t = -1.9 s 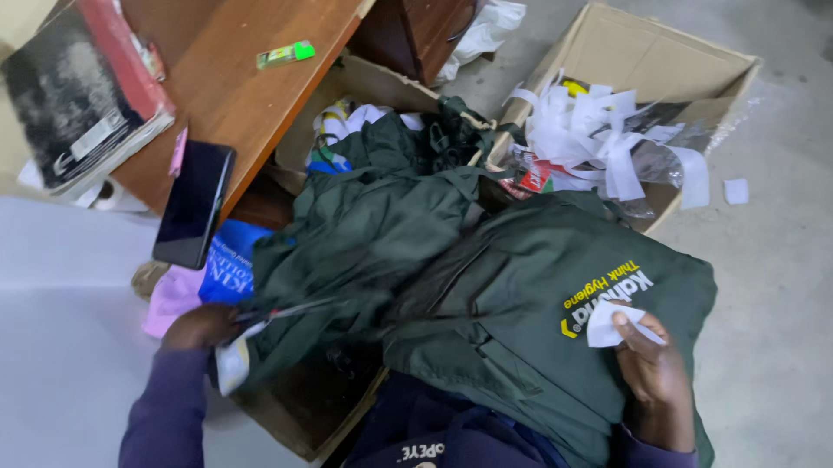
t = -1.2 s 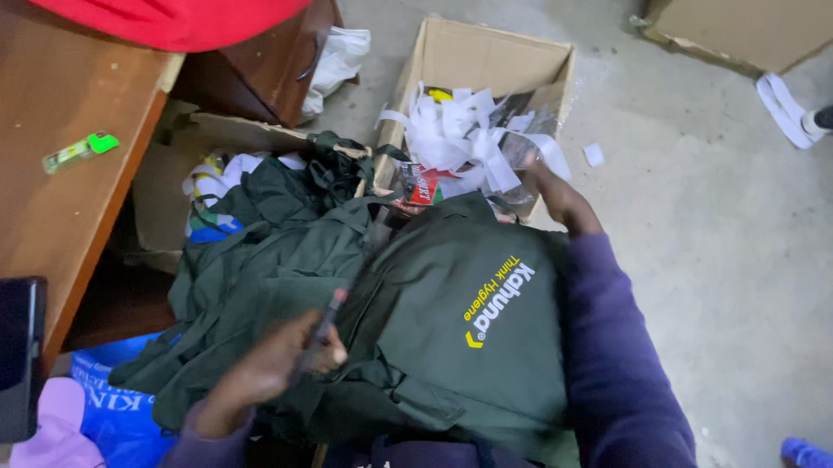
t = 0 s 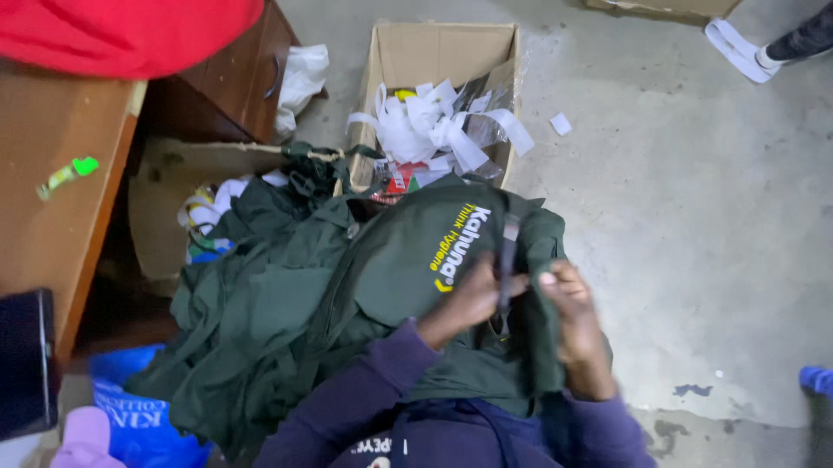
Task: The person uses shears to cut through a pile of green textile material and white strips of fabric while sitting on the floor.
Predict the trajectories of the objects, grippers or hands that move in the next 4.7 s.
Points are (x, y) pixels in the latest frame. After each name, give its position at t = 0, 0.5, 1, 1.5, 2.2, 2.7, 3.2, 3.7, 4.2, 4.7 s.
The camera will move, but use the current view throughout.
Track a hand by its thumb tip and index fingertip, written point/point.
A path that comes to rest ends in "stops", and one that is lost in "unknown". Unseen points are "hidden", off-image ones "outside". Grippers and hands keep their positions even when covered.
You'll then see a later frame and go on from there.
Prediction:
large shears with black and red handles: (508, 247) (468, 230) (335, 217) (410, 238) (439, 230) (262, 175) (450, 217) (483, 198) (401, 262) (419, 258)
dark green apron: (449, 279) (475, 278) (482, 299) (451, 278) (454, 245) (441, 279) (453, 286) (465, 288) (448, 279) (453, 288)
left hand: (533, 283)/(515, 277) (489, 319)/(497, 282) (368, 264)/(390, 240) (450, 342)/(436, 310) (461, 283)/(443, 266) (305, 201)/(291, 211) (420, 257)/(412, 235) (448, 222)/(442, 219) (423, 304)/(404, 304) (449, 301)/(431, 293)
right hand: (544, 278)/(545, 273) (543, 294)/(526, 291) (502, 284)/(496, 291) (487, 218)/(483, 207) (575, 282)/(580, 262) (568, 374)/(581, 378) (580, 392)/(547, 377) (605, 381)/(571, 335) (470, 295)/(481, 286) (457, 305)/(472, 299)

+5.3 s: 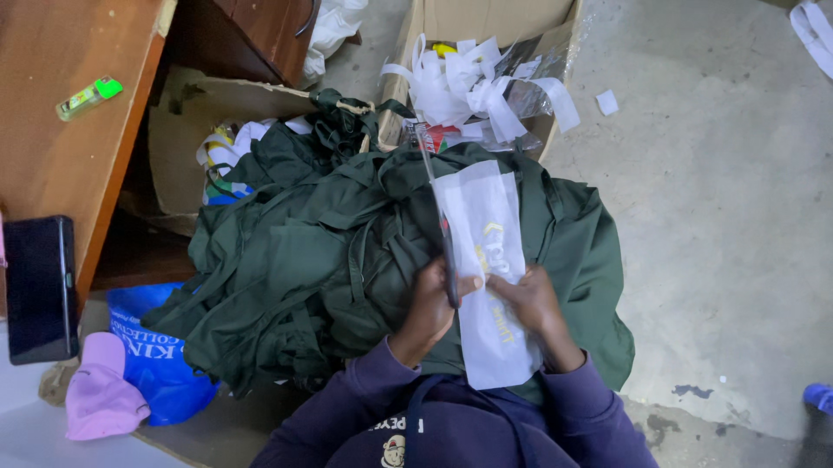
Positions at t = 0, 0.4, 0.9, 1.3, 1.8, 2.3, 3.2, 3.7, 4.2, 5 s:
large shears with black and red handles: (442, 224) (427, 157) outside (446, 90) (428, 146) (410, 237) (455, 332) (472, 302) (475, 294) (408, 197)
dark green apron: (475, 260) (488, 258) (480, 258) (480, 252) (473, 265) (464, 252) (459, 244) (446, 249) (436, 245) (447, 240)
white backing strip: hidden (487, 253) (467, 35) (474, 75) hidden hidden hidden hidden hidden hidden
bunch of white fabric trimmings: hidden hidden hidden hidden hidden hidden hidden hidden (553, 275) (493, 280)
left hand: (496, 282)/(478, 259) (496, 248)/(476, 214) (453, 44)/(455, 37) (452, 99)/(457, 115) (457, 227)/(436, 204) (439, 276)/(416, 248) (429, 381)/(419, 376) (451, 361)/(441, 343) (441, 338)/(437, 325) (404, 250)/(386, 236)
right hand: (481, 277)/(492, 284) (499, 286)/(503, 285) (491, 275)/(506, 290) (502, 282)/(502, 281) (561, 345)/(552, 335) (452, 294)/(473, 257) (581, 247)/(583, 233) (543, 265)/(536, 258) (529, 285)/(520, 276) (502, 278)/(490, 286)

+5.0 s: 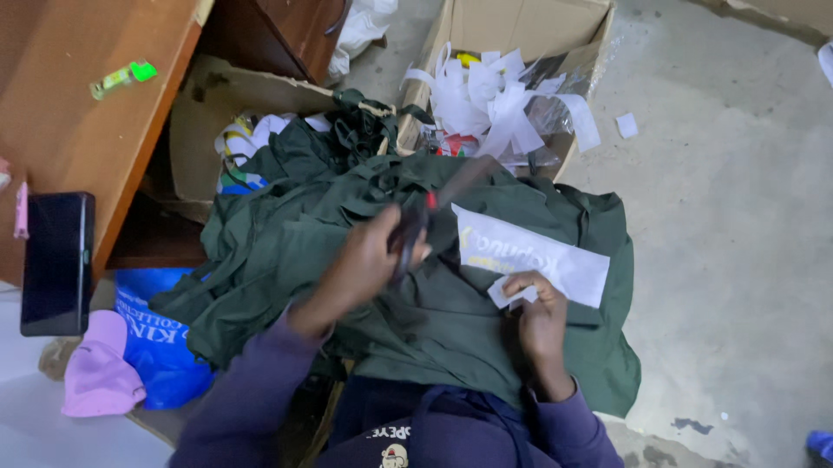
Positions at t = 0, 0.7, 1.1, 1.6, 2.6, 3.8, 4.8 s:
large shears with black and red handles: (432, 202) (520, 343) (502, 267) (515, 331) (372, 340) (455, 312) (486, 301)
dark green apron: (469, 247) (467, 244) (473, 235) (469, 228) (472, 229) (464, 238) (478, 232)
bunch of white fabric trimmings: (510, 291) (517, 278) (571, 257) (636, 231) (526, 285) (489, 331) (537, 322)
left hand: (425, 254)/(407, 239) (469, 295)/(518, 259) (458, 275)/(463, 258) (487, 284)/(499, 280) (319, 381)/(306, 374) (414, 347)/(415, 345) (441, 327)/(433, 324)
right hand: (519, 290)/(507, 297) (536, 235)/(506, 275) (593, 254)/(589, 252) (612, 222)/(616, 209) (496, 271)/(498, 290) (453, 330)/(454, 325) (488, 314)/(494, 310)

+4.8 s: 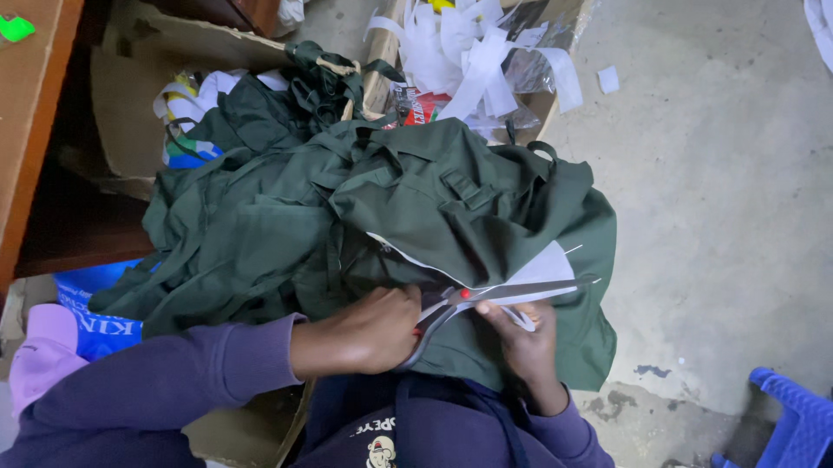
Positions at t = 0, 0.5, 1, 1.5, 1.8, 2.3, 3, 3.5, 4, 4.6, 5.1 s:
large shears with black and red handles: (465, 295) (484, 301) (484, 244) (522, 199) (523, 191) (522, 184) (430, 325) (444, 314) (461, 288) (459, 285) (433, 263)
dark green apron: (456, 221) (455, 218) (447, 215) (450, 215) (447, 206) (441, 212) (430, 205) (432, 198) (423, 204) (419, 208) (411, 203)
bunch of white fabric trimmings: (518, 316) (538, 295) (531, 293) (576, 310) (591, 273) (548, 250) (515, 281) (532, 293) (484, 311) (478, 312) (451, 332)
left hand: (417, 326)/(409, 320) (429, 333)/(422, 323) (472, 312)/(456, 291) (484, 236)/(481, 212) (484, 231)/(472, 216) (487, 229)/(484, 213) (402, 383)/(392, 375) (421, 372)/(411, 365) (443, 336)/(431, 329) (424, 335)/(431, 331) (439, 306)/(428, 302)
right hand: (467, 307)/(473, 303) (482, 306)/(492, 303) (502, 278)/(515, 276) (588, 301)/(595, 289) (647, 277)/(595, 239) (518, 304)/(519, 308) (560, 221)/(546, 209) (572, 220)/(538, 191) (517, 252)/(484, 216) (516, 258)/(484, 219) (466, 280)/(447, 247)

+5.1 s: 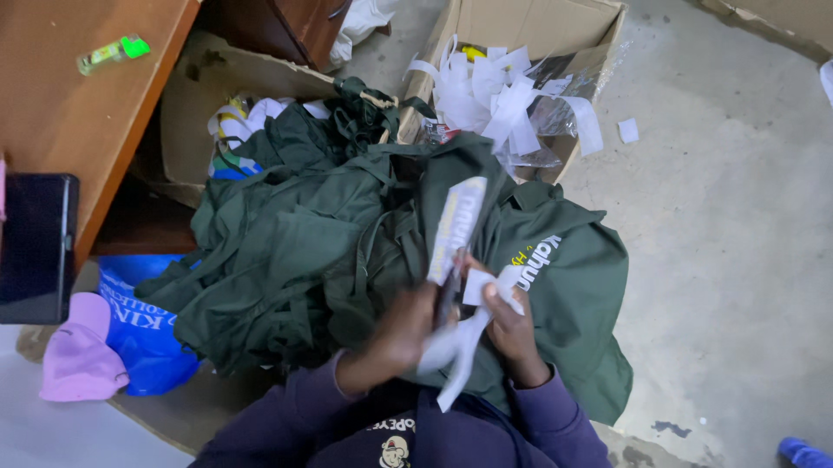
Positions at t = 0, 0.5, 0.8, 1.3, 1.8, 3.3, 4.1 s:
large shears with black and red handles: (454, 273) (347, 237) (289, 218) (157, 329) (359, 229) (587, 291) (464, 191)
dark green apron: (436, 221) (401, 211) (336, 223) (289, 247) stops
dark green apron: (553, 292) (553, 292) (553, 292) (553, 292) (553, 292) (547, 287) (536, 278)
bunch of white fabric trimmings: (471, 325) (443, 325) (432, 336) (446, 328) (528, 100) (524, 109) hidden
left hand: (457, 314)/(447, 310) (470, 199)/(467, 182) (267, 237)/(238, 231) (119, 375)/(108, 363) (358, 281)/(346, 273) (578, 397)/(574, 377) (456, 252)/(452, 220)
right hand: (486, 288)/(468, 259) (446, 301)/(438, 289) (449, 300)/(430, 280) (455, 295)/(438, 275) (577, 83)/(545, 98) (517, 284)/(507, 264) (541, 308)/(531, 290)

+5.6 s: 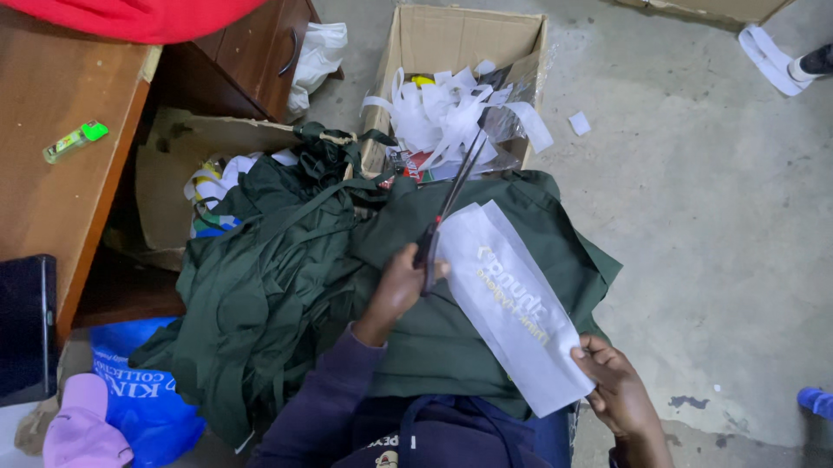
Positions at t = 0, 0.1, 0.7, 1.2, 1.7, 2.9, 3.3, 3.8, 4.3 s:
large shears with black and red handles: (439, 221) (437, 215) (438, 201) (416, 223) (428, 218) (385, 94) outside (417, 109) (420, 146)
dark green apron: (482, 286) (483, 288) (479, 284) (465, 276) (464, 276) (457, 256) (447, 258) (455, 267) (453, 279)
white backing strip: hidden hidden hidden hidden hidden (436, 127) (410, 37) (446, 109) hidden
left hand: (447, 268)/(432, 266) (452, 262)/(439, 259) (448, 246)/(433, 249) (449, 274)/(431, 262) (449, 273)/(431, 268) (468, 169)/(443, 127) (412, 45)/(395, 37) (415, 120)/(428, 130) (446, 217)/(432, 198)
right hand: (573, 348)/(568, 356) (573, 348)/(566, 357) (551, 378)/(530, 346) (472, 368)/(468, 346) (459, 264)/(483, 246) (478, 257)/(478, 256) (463, 261)/(470, 243) (497, 247)/(488, 246) (491, 353)/(517, 323)

